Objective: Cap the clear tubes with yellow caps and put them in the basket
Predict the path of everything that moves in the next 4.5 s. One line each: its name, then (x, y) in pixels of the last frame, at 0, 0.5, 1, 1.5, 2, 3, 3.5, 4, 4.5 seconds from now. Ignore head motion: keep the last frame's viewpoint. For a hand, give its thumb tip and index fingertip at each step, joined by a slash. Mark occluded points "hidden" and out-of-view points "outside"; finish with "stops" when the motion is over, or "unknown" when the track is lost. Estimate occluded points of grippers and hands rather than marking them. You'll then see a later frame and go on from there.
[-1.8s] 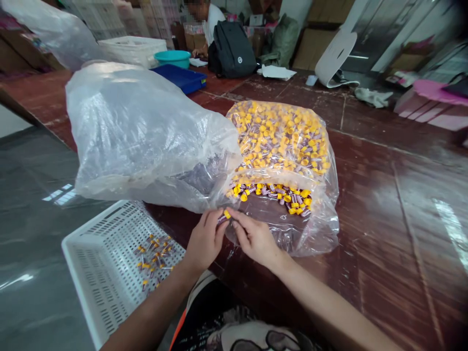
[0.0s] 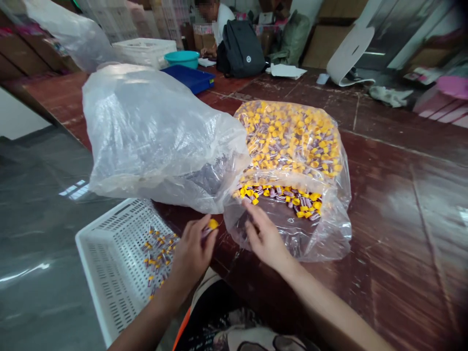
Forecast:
yellow cap with purple stem: hidden (258, 200) (280, 197) (244, 214) (164, 262) hidden hidden hidden hidden
clear tube: hidden hidden hidden (234, 218) (160, 270) hidden hidden hidden hidden
yellow cap with purple stem: hidden hidden hidden hidden hidden (258, 210) (191, 242) hidden hidden
clear tube: hidden hidden hidden hidden hidden (247, 214) (184, 251) hidden hidden
left hand: (210, 235)/(209, 220) (184, 232)/(183, 220) (236, 181)/(236, 172) (239, 221)/(235, 211) (170, 256)/(164, 248) (250, 220)/(252, 206) (190, 253)/(192, 235) (198, 212)/(205, 202) (220, 181)/(221, 181)
right hand: (251, 221)/(245, 199) (259, 203)/(261, 197) (280, 204)/(281, 194) (251, 225)/(243, 208) (256, 200)/(255, 193) (266, 217)/(257, 201) (260, 212)/(255, 194) (270, 193)/(270, 186) (275, 209)/(272, 198)

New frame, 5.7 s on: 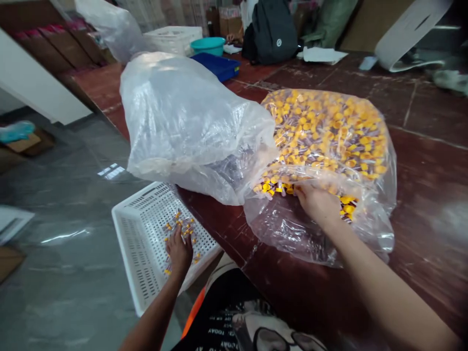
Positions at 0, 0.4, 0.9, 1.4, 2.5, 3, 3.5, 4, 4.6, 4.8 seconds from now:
yellow cap with purple stem: hidden (284, 194) (292, 197) (273, 209) hidden hidden hidden hidden hidden hidden
clear tube: hidden hidden (239, 188) (259, 215) hidden hidden hidden hidden hidden hidden
yellow cap with purple stem: hidden hidden hidden hidden (293, 200) (261, 211) hidden hidden hidden hidden
left hand: (188, 236)/(181, 228) (246, 174)/(246, 170) (251, 196)/(245, 185) (268, 218)/(266, 210) (249, 188)/(254, 184) (260, 222)/(265, 204) (195, 242)/(192, 230) (231, 196)/(236, 197) (227, 195)/(230, 199) (234, 191)/(237, 190)
right hand: (296, 190)/(299, 188) (290, 197)/(289, 197) (298, 203)/(295, 202) (280, 221)/(275, 205) (295, 206)/(297, 197) (269, 228)/(259, 208) (285, 186)/(290, 183) (295, 207)/(287, 203) (306, 211)/(304, 205) (298, 213)/(297, 206)

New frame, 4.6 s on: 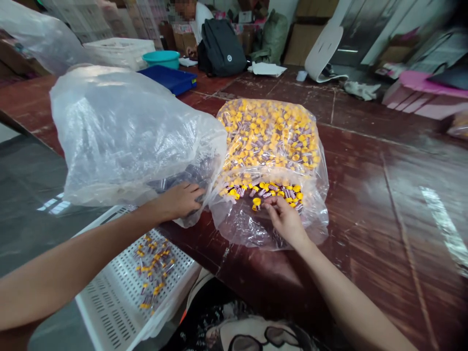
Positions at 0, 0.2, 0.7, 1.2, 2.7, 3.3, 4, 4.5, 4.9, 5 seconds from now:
yellow cap with purple stem: hidden (259, 206) (264, 212) (242, 216) hidden hidden hidden hidden hidden hidden
yellow cap with purple stem: hidden hidden (255, 206) (255, 206) (258, 203) (249, 214) hidden hidden hidden hidden
yellow cap with purple stem: hidden hidden hidden hidden hidden hidden hidden (260, 193) (260, 208) (266, 217)
clear tube: hidden hidden hidden hidden hidden hidden hidden hidden (232, 208) (250, 221)
left hand: (194, 207)/(198, 210) (200, 202)/(203, 200) (244, 226)/(244, 217) (239, 224)/(241, 213) (212, 185)/(212, 179) (244, 224)/(242, 215) (159, 267)/(155, 258) (203, 192)/(206, 192) (221, 213)/(220, 200) (249, 226)/(245, 215)
right hand: (266, 207)/(265, 202) (260, 211)/(259, 204) (264, 215)/(261, 208) (253, 229)/(245, 214) (259, 205)/(259, 199) (256, 226)/(248, 209) (267, 189)/(269, 187) (262, 195)/(264, 196) (265, 215)/(264, 203) (272, 226)/(266, 212)

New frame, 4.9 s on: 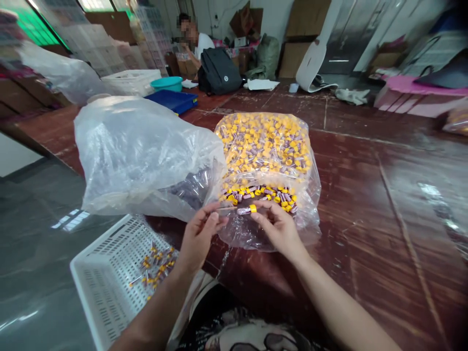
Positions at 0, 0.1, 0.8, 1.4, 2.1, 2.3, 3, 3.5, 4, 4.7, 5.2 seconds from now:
yellow cap with purple stem: (251, 209) (255, 216) (236, 248) hidden hidden hidden hidden hidden hidden hidden hidden
clear tube: (225, 210) (242, 221) (227, 255) hidden hidden hidden hidden hidden hidden hidden hidden
yellow cap with purple stem: hidden hidden hidden hidden hidden hidden hidden hidden (245, 215) (193, 243) hidden
clear tube: hidden hidden hidden hidden hidden hidden (199, 227) (195, 232) (220, 222) (185, 252) hidden
left hand: (214, 213)/(214, 203) (240, 225)/(238, 215) (229, 261)/(229, 244) (178, 218)/(185, 208) (162, 196)/(147, 175) (160, 215)/(143, 200) (197, 243)/(201, 229) (190, 222)/(195, 229) (222, 230)/(226, 220) (193, 252)/(190, 242) (192, 211)/(200, 203)
right hand: (255, 215)/(255, 204) (261, 224)/(256, 211) (272, 243)/(261, 223) (206, 203)/(196, 203) (195, 146)/(176, 135) (175, 197)/(159, 190) (202, 213)/(199, 211) (241, 206)/(239, 201) (246, 210)/(241, 209) (240, 213)/(232, 203) (240, 201)/(242, 201)

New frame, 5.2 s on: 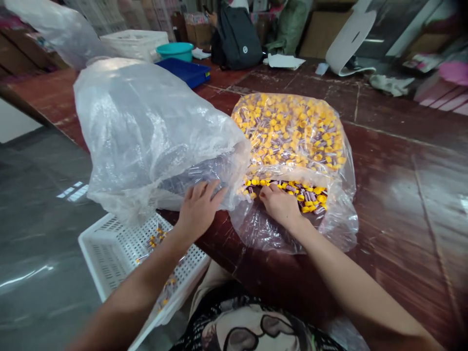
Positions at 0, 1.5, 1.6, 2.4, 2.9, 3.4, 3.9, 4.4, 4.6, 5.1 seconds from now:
yellow cap with purple stem: hidden (259, 193) (262, 193) (248, 220) hidden hidden hidden hidden hidden hidden
yellow cap with purple stem: hidden hidden hidden hidden hidden (256, 198) (256, 200) (196, 239) hidden hidden
clear tube: hidden hidden hidden hidden hidden hidden (247, 205) (188, 250) hidden hidden
left hand: (212, 202)/(220, 194) (211, 215)/(218, 206) (221, 208)/(227, 203) (250, 228)/(248, 217) (182, 259)/(181, 250) (206, 185)/(213, 182) (251, 211)/(252, 199) (195, 249)/(198, 234) (171, 266)/(171, 252) (222, 185)/(228, 182)
right hand: (263, 196)/(263, 196) (259, 196)/(260, 191) (265, 198)/(263, 191) (260, 234)/(248, 213) (251, 192)/(249, 186) (257, 198)/(257, 198) (265, 212)/(257, 195) (278, 200)/(279, 182) (293, 195)/(290, 186) (287, 204)/(287, 196)

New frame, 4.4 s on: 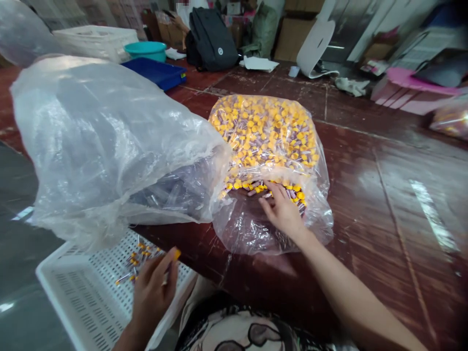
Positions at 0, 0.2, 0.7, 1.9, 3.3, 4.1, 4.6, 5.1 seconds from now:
yellow cap with purple stem: hidden (272, 194) (265, 200) hidden hidden hidden hidden hidden
yellow cap with purple stem: hidden hidden hidden hidden (286, 205) (263, 207) (235, 220) (180, 269)
clear tube: hidden hidden hidden hidden hidden (226, 206) (229, 226) (173, 280)
left hand: (177, 266)/(178, 249) (151, 287)/(151, 272) (201, 192)/(208, 189) (163, 266)/(153, 257) (168, 273)/(164, 269) (223, 215)/(223, 207) (234, 229)/(234, 217) (182, 275)/(181, 262)
right hand: (260, 202)/(260, 184) (275, 195)/(272, 186) (269, 205)/(268, 197) (257, 194)/(257, 187) (283, 207)/(288, 200) (268, 215)/(266, 201) (245, 234)/(236, 213) (271, 208)/(268, 196)

